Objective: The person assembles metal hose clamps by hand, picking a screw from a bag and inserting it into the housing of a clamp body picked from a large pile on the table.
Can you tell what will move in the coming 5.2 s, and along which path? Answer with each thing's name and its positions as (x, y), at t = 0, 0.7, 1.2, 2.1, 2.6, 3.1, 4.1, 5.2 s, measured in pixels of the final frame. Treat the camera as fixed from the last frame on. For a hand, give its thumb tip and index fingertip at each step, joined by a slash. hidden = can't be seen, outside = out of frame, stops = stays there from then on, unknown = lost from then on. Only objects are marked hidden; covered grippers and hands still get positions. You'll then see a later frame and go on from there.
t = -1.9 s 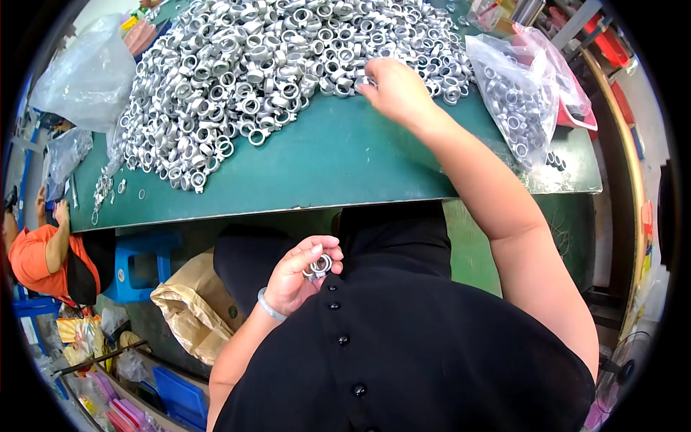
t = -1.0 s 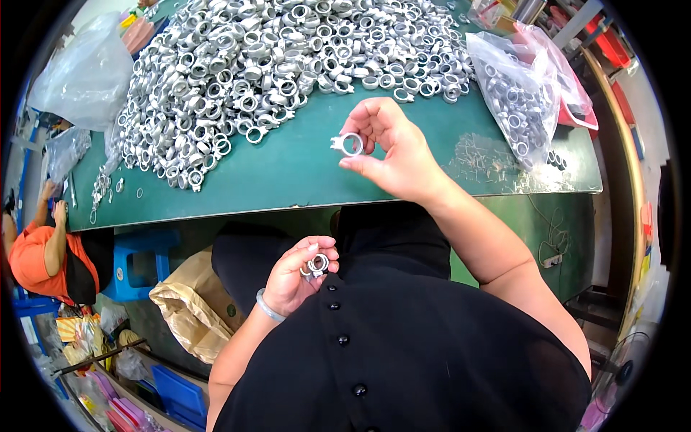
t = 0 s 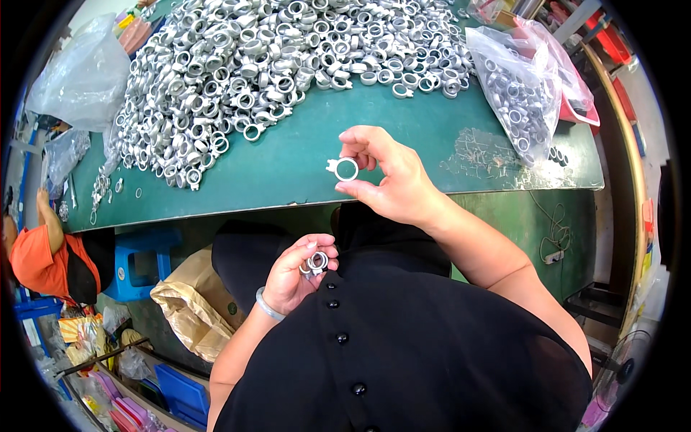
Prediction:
metal clamp ring: (345, 170) (358, 160) (519, 27) hidden hidden hidden hidden hidden
metal clamp ring: hidden hidden hidden (361, 77) (350, 144) (347, 165) (352, 179) hidden
right hand: (340, 186)/(346, 139) (352, 176)/(360, 135) (507, 30)/(515, 18) (364, 90)/(367, 80) (358, 162)/(353, 111) (355, 179)/(343, 155) (363, 194)/(356, 132) (380, 111)/(378, 97)

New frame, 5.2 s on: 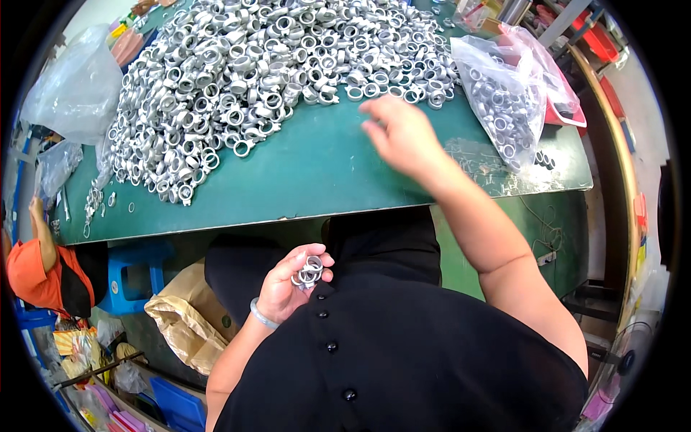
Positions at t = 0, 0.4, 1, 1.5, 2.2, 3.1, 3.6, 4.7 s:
metal clamp ring: (370, 91) (372, 90) (358, 125) (349, 152) (338, 191) (336, 195) (333, 193) (334, 205)
right hand: (368, 124)/(366, 111) (370, 99)/(376, 80) (359, 137)/(358, 98) (352, 164)/(354, 114) (342, 208)/(339, 165) (341, 206)/(337, 182) (340, 206)/(329, 183) (351, 202)/(324, 195)

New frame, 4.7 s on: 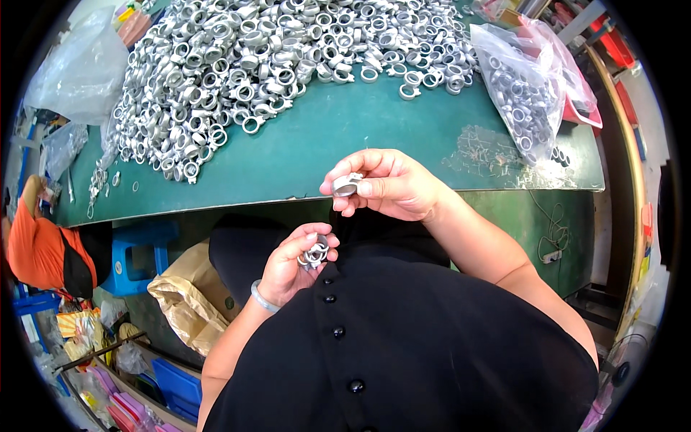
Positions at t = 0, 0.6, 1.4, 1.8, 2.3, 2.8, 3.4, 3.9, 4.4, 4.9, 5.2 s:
bunch of metal clamp rings: (314, 253) (313, 240) (312, 244) (283, 251) (170, 311) hidden hidden hidden hidden hidden hidden
metal clamp ring: (345, 186) (322, 209) (315, 216) hidden hidden hidden hidden hidden hidden hidden hidden
metal clamp ring: (250, 125) (250, 125) (250, 125) (250, 125) (250, 125) (252, 135) (268, 197) (256, 205) (257, 210) (253, 202) (247, 198)
metal clamp ring: hidden hidden hidden hidden hidden hidden (263, 126) (274, 127) (282, 133) (290, 156) (293, 178)
left hand: (312, 235)/(327, 227) (302, 213)/(324, 211) (308, 223)/(318, 223) (268, 232)/(284, 235) (157, 302)/(164, 304) (174, 273)/(178, 269) (259, 193)/(280, 185) (247, 208)/(264, 185) (259, 218)/(263, 185) (240, 205)/(266, 189) (230, 196)/(267, 190)
right hand: (363, 184)/(335, 175) (335, 214)/(313, 182) (329, 224)/(309, 191) (315, 225)/(297, 200) (270, 126)/(261, 109) (269, 137)/(262, 123) (293, 166)/(274, 148) (289, 133)/(281, 124) (296, 137)/(296, 131) (306, 160)/(309, 155) (303, 172)/(295, 163)

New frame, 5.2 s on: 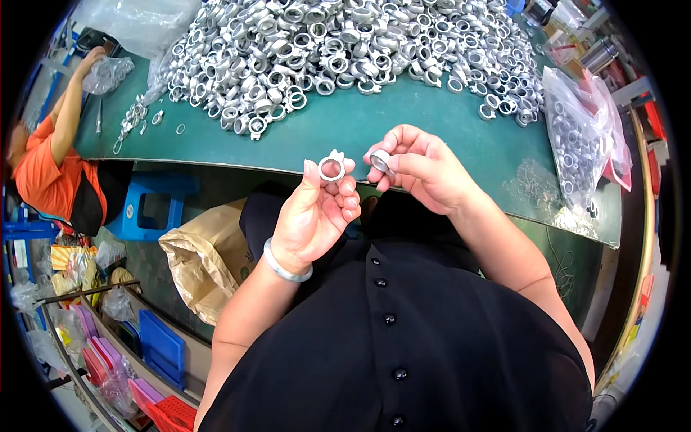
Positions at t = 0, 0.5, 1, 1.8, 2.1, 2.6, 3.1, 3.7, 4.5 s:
metal clamp ring: (331, 168) (353, 177) (358, 181) (500, 102) (589, 96) hidden hidden hidden hidden
metal clamp ring: (381, 162) (397, 179) (403, 183) (533, 122) (520, 118) (493, 112) (455, 140) (563, 74) hidden
left hand: (304, 162)/(347, 166) (355, 190)/(350, 160) (366, 197)/(355, 161) (371, 202)/(367, 167) (366, 207)/(367, 180) (385, 197)/(389, 176) (410, 180)/(407, 156) (399, 175)/(396, 164) (568, 78)/(542, 71)
right hand: (387, 159)/(380, 148) (375, 191)/(367, 178) (381, 192)/(373, 182) (505, 114)/(500, 113) (593, 89)/(591, 87) (499, 115)/(472, 96) (458, 144)/(432, 121) (555, 79)/(559, 65) (582, 167)/(585, 168)

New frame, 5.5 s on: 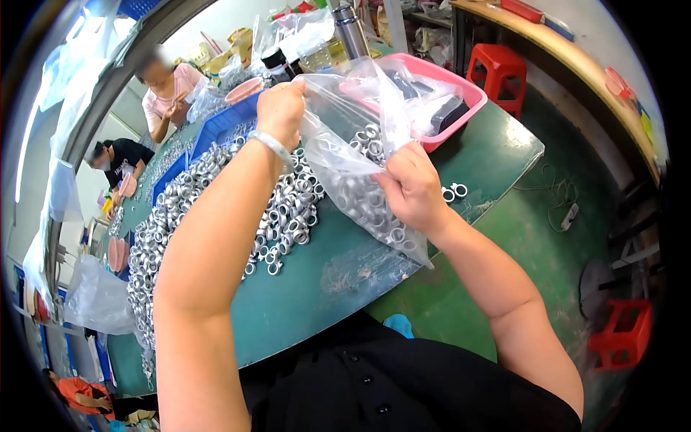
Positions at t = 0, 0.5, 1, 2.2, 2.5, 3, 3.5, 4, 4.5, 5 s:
clear plastic bag of clamp rings: (362, 162) (372, 139) (365, 168) (371, 172) stops
left hand: (302, 77)/(311, 89) (317, 54)/(324, 66) (322, 88)/(323, 87) (218, 315)/(194, 303) (218, 326)/(200, 312) (222, 339)/(201, 325) (233, 326)/(192, 309) (232, 332)/(194, 314) (235, 342)/(207, 324) (226, 342)/(215, 332)
right hand: (383, 173)/(393, 175) (364, 207)/(381, 210) (387, 187)/(398, 185) (263, 248)/(265, 218) (262, 270)/(261, 245) (219, 308)/(198, 288) (210, 309)/(195, 299) (245, 329)/(236, 327) (249, 320)/(243, 317) (233, 328)/(229, 325)

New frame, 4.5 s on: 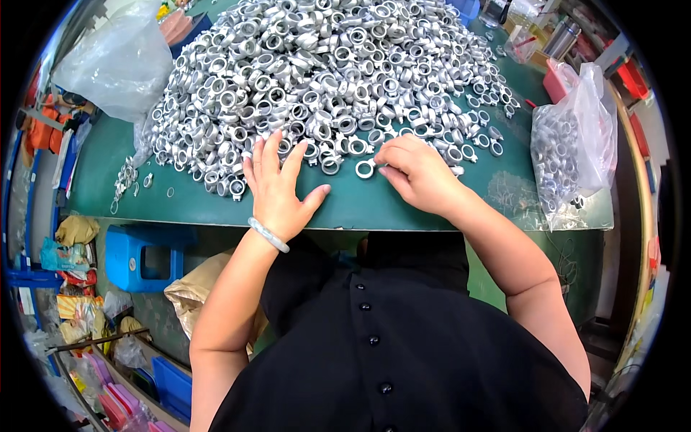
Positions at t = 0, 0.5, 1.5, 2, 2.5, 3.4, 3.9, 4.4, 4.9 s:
metal clamp ring: (365, 168) (336, 170) (363, 200) hidden hidden hidden hidden hidden hidden
metal clamp ring: hidden hidden (400, 172) (400, 172) (393, 174) (378, 206) (371, 209) (361, 211) (358, 212)
left hand: (320, 188)/(302, 144) (316, 183)/(311, 161) (350, 206)/(363, 200) (341, 202)/(351, 200) (346, 211)/(356, 206) (357, 207)/(367, 208) (348, 203)/(376, 206) (328, 197)/(366, 214) (354, 214)/(360, 197)
right hand: (385, 171)/(380, 163) (342, 169)/(345, 163) (366, 214)/(365, 176) (606, 105)/(614, 94) (394, 190)/(397, 167) (383, 213)/(368, 191) (371, 218)/(368, 176) (377, 224)/(376, 174) (372, 178)/(366, 165)

